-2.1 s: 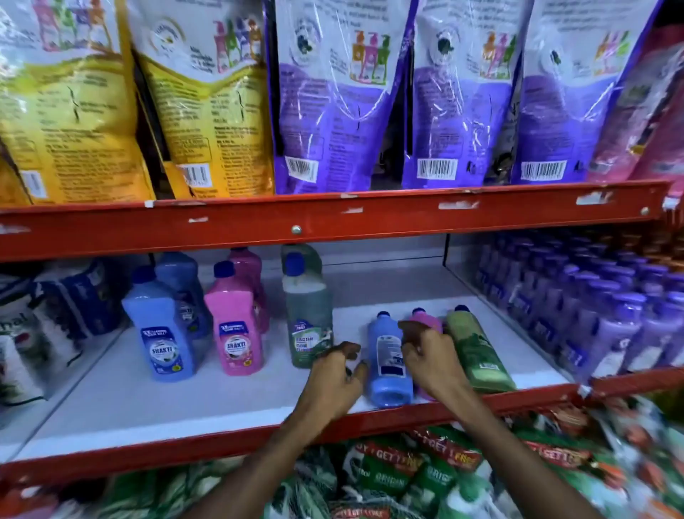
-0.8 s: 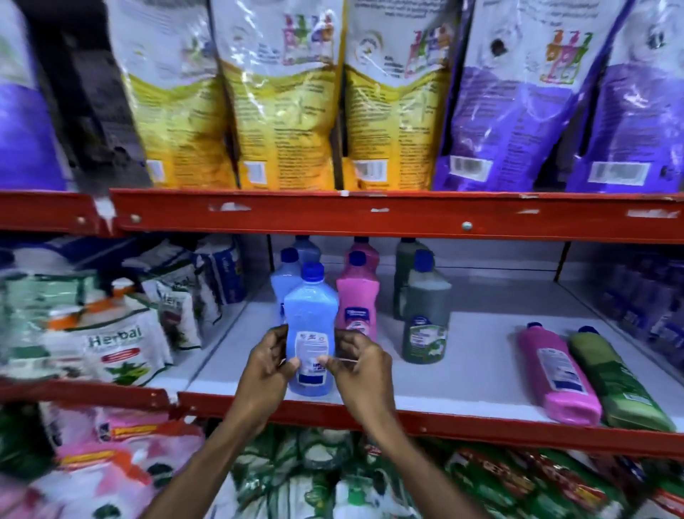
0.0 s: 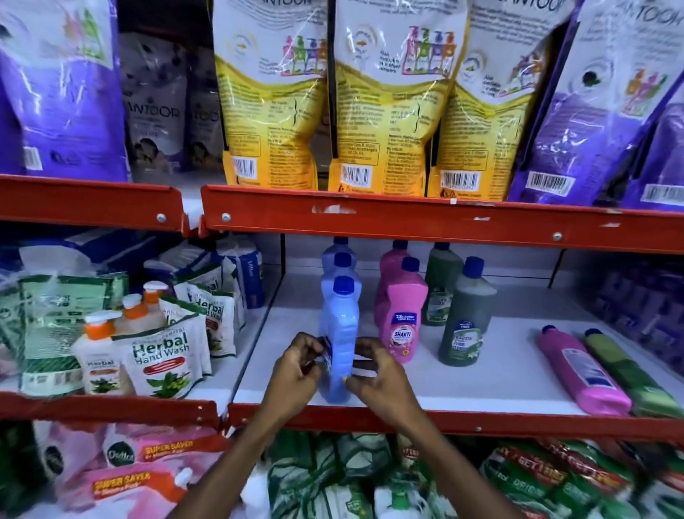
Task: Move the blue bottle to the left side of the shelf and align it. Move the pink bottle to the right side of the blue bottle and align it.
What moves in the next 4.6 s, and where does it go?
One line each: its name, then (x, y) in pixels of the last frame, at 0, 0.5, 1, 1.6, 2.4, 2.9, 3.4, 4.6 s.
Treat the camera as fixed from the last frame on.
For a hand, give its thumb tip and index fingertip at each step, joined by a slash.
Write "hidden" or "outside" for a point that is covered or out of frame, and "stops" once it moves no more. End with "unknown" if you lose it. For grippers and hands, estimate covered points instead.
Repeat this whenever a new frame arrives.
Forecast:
pink cleaner bottle: (584, 371) (584, 371) (584, 371) (584, 371) (581, 368) (532, 338) (410, 336) (414, 344)
left hand: (316, 367)/(319, 358) (339, 370)/(322, 343) (342, 379)/(309, 337) (522, 390)/(495, 328) (600, 369)/(565, 374) (530, 357)/(521, 340) (401, 364)/(397, 338) (410, 387)/(396, 363)
right hand: (347, 378)/(348, 347) (354, 373)/(351, 348) (369, 377)/(374, 342) (533, 368)/(551, 328) (620, 397)/(616, 399) (558, 360)/(549, 346) (435, 357)/(426, 337) (435, 382)/(428, 357)

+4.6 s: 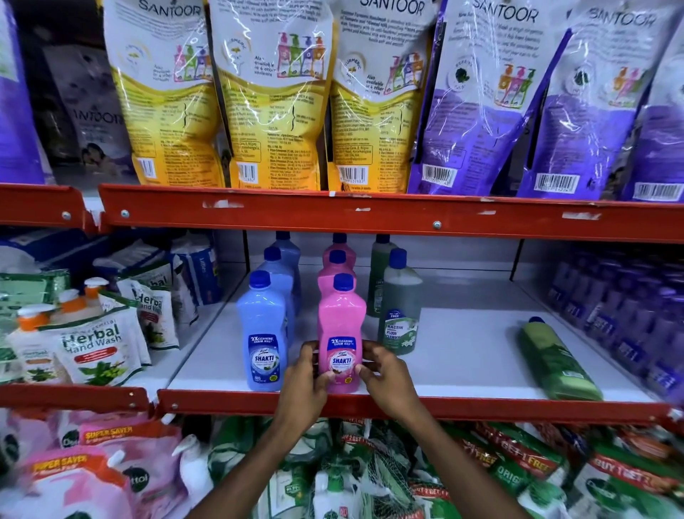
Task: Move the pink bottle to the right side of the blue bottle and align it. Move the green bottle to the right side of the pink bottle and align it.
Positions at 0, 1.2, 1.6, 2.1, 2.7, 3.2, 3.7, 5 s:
green cleaner bottle: (557, 360) (557, 360) (547, 353) (425, 330) (406, 331) (409, 331) (410, 335) (412, 329)
left hand: (333, 374)/(321, 352) (537, 364)/(508, 341) (541, 369)/(538, 359) (413, 370)/(405, 335) (392, 381)/(400, 367) (404, 376)/(393, 353) (407, 378)/(393, 360) (366, 372)/(318, 342)
right hand: (357, 369)/(353, 345) (575, 366)/(587, 349) (563, 365)/(561, 362) (450, 354)/(457, 334) (416, 369)/(420, 336) (438, 353)/(429, 327) (434, 364)/(425, 343) (383, 371)/(441, 331)

